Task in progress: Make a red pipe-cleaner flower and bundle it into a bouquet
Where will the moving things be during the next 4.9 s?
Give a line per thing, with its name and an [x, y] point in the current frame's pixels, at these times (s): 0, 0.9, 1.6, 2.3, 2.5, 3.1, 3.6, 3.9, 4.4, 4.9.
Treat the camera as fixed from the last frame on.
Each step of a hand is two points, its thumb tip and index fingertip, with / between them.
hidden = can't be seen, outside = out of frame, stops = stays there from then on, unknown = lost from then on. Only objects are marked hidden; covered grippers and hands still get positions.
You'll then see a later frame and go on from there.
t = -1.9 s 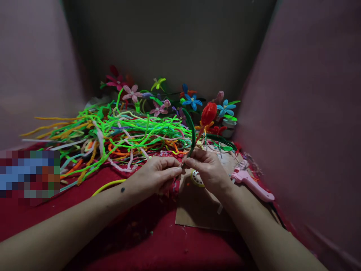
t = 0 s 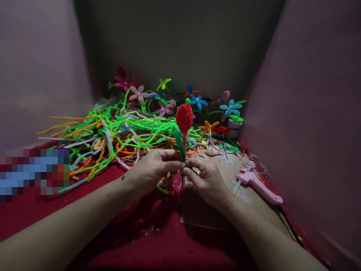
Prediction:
red pipe-cleaner tulip bud with green leaf: [184, 120] [163, 112] [168, 112] [158, 109] [157, 109] [162, 110] [204, 123] [206, 125] [188, 117] [179, 111]
orange-yellow pipe-cleaner flower: [209, 126] [209, 126] [209, 126] [209, 126] [209, 126] [209, 126] [209, 126] [209, 126] [209, 126] [218, 114]
left hand: [184, 164]/[183, 165] [183, 153]/[178, 162] [185, 154]/[181, 161] [183, 153]/[183, 155] [182, 151]/[184, 156] [184, 157]/[180, 165] [193, 175]/[194, 176] [192, 165]/[189, 177] [177, 153]/[173, 159] [172, 151]/[170, 157]
right hand: [183, 168]/[185, 176] [181, 172]/[180, 182] [181, 171]/[179, 179] [180, 166]/[178, 178] [180, 165]/[177, 177] [178, 168]/[175, 172] [189, 159]/[190, 161] [189, 156]/[188, 162] [223, 136]/[222, 136] [217, 135]/[217, 139]

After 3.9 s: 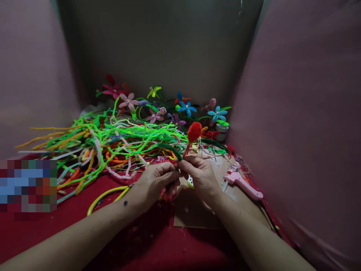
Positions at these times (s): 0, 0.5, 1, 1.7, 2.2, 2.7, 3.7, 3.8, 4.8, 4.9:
red pipe-cleaner tulip bud with green leaf: [194, 133] [178, 126] [169, 121] [165, 114] [163, 111] [172, 115] [145, 113] [149, 111] [138, 111] [137, 111]
orange-yellow pipe-cleaner flower: [203, 132] [203, 132] [201, 121] [178, 113] [183, 131] [184, 134] [158, 128] [159, 126] [139, 123] [137, 122]
red open-petal pipe-cleaner flower: [212, 135] [212, 135] [212, 135] [212, 135] [212, 135] [212, 135] [212, 135] [212, 135] [191, 129] [185, 135]
left hand: [182, 171]/[181, 182] [169, 160]/[165, 166] [164, 158]/[162, 165] [171, 161]/[171, 162] [171, 161]/[171, 162] [173, 164]/[173, 165] [169, 161]/[164, 166] [169, 161]/[163, 166] unknown
right hand: [180, 163]/[179, 169] [211, 141]/[210, 141] [206, 140]/[206, 144] [178, 156]/[181, 162] [167, 168]/[172, 170] [165, 171]/[171, 175] [199, 152]/[198, 155] [209, 147]/[211, 146] [173, 155]/[179, 157] [169, 162]/[175, 163]

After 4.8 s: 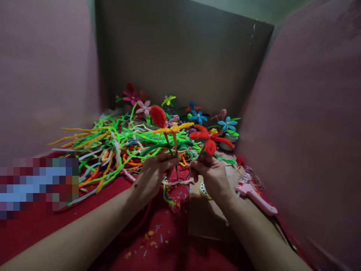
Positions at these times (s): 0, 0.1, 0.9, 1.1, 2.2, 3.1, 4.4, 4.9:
red pipe-cleaner tulip bud with green leaf: [162, 119] [161, 119] [167, 123] [165, 124] [166, 124] [169, 125] [164, 121] [165, 119]
orange-yellow pipe-cleaner flower: [177, 132] [176, 131] [181, 137] [180, 135] [178, 137] [180, 139] [174, 138] [179, 134]
red open-petal pipe-cleaner flower: [211, 139] [204, 144] [205, 144] [216, 140] [204, 145] [207, 146] [198, 140] [200, 138]
right hand: [192, 162]/[196, 164] [188, 167]/[192, 169] [187, 168]/[193, 172] [193, 164]/[195, 168] [186, 171]/[182, 169] [185, 173]/[181, 169] [182, 176]/[179, 182] [184, 176]/[178, 178]

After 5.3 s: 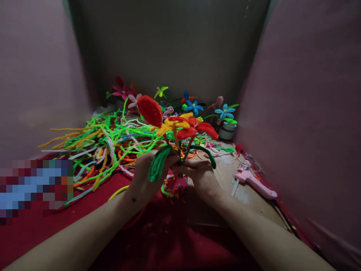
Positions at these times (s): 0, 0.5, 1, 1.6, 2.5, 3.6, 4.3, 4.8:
red pipe-cleaner tulip bud with green leaf: [150, 112] [165, 110] [157, 116] [153, 114] [145, 113] [137, 108] [151, 118] [150, 120]
orange-yellow pipe-cleaner flower: [172, 126] [175, 128] [171, 131] [167, 130] [165, 130] [154, 119] [161, 125] [161, 128]
red open-petal pipe-cleaner flower: [193, 127] [196, 130] [192, 133] [189, 133] [185, 132] [171, 114] [173, 117] [174, 121]
small yellow tape roll with white core: hidden hidden hidden hidden hidden [207, 185] [194, 163] [189, 165]
left hand: [178, 157]/[177, 163] [180, 160]/[181, 164] [176, 163]/[179, 161] [180, 162]/[175, 174] [181, 165]/[177, 171] [174, 154]/[166, 164] [179, 161]/[187, 154] [180, 161]/[186, 155]
right hand: [177, 168]/[173, 172] [176, 170]/[174, 171] [178, 170]/[173, 174] [178, 170]/[177, 180] [175, 169]/[175, 177] [205, 190]/[194, 173] [193, 168]/[188, 152] [187, 165]/[180, 161]

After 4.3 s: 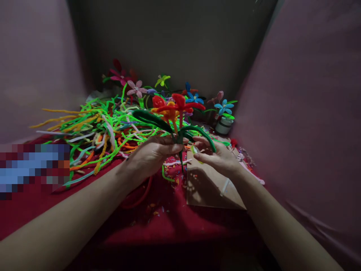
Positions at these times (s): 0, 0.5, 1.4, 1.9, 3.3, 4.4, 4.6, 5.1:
red pipe-cleaner tulip bud with green leaf: [159, 104] [157, 106] [159, 109] [158, 107] [166, 107] [185, 102] [188, 107] [197, 100]
orange-yellow pipe-cleaner flower: [168, 111] [168, 115] [168, 115] [167, 115] [177, 116] [187, 117] [189, 120] [198, 116]
red open-petal pipe-cleaner flower: [180, 105] [180, 109] [177, 108] [179, 109] [193, 117] [209, 123] [207, 125] [210, 126]
left hand: [184, 147]/[191, 141] [184, 147]/[189, 143] [184, 147]/[189, 143] [184, 149]/[188, 146] [193, 151]/[192, 153] [191, 155]/[196, 159] [191, 158]/[193, 163] [190, 158]/[189, 164]
right hand: [194, 155]/[190, 141] [189, 152]/[182, 149] [194, 144]/[182, 148] unknown

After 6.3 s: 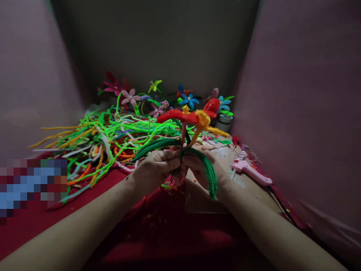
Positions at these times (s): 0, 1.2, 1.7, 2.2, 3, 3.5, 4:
red pipe-cleaner tulip bud with green leaf: [212, 108] [208, 106] [214, 111] [197, 98] [184, 95] [185, 100] [205, 107]
orange-yellow pipe-cleaner flower: [202, 119] [185, 118] [191, 119] [187, 116] [187, 114] [198, 112] [205, 120]
red open-petal pipe-cleaner flower: [183, 117] [190, 112] [200, 115] [206, 123] [200, 121] [193, 115] [186, 116]
left hand: [184, 163]/[184, 172] [184, 159]/[185, 167] [187, 160]/[189, 161] [185, 159]/[184, 169] [185, 157]/[183, 166] [182, 162]/[182, 170] [184, 162]/[184, 172]
right hand: [187, 152]/[179, 153] [181, 155]/[181, 166] [183, 153]/[186, 164] [180, 155]/[177, 162] [179, 155]/[174, 159] [185, 152]/[178, 160] [180, 154]/[175, 154]

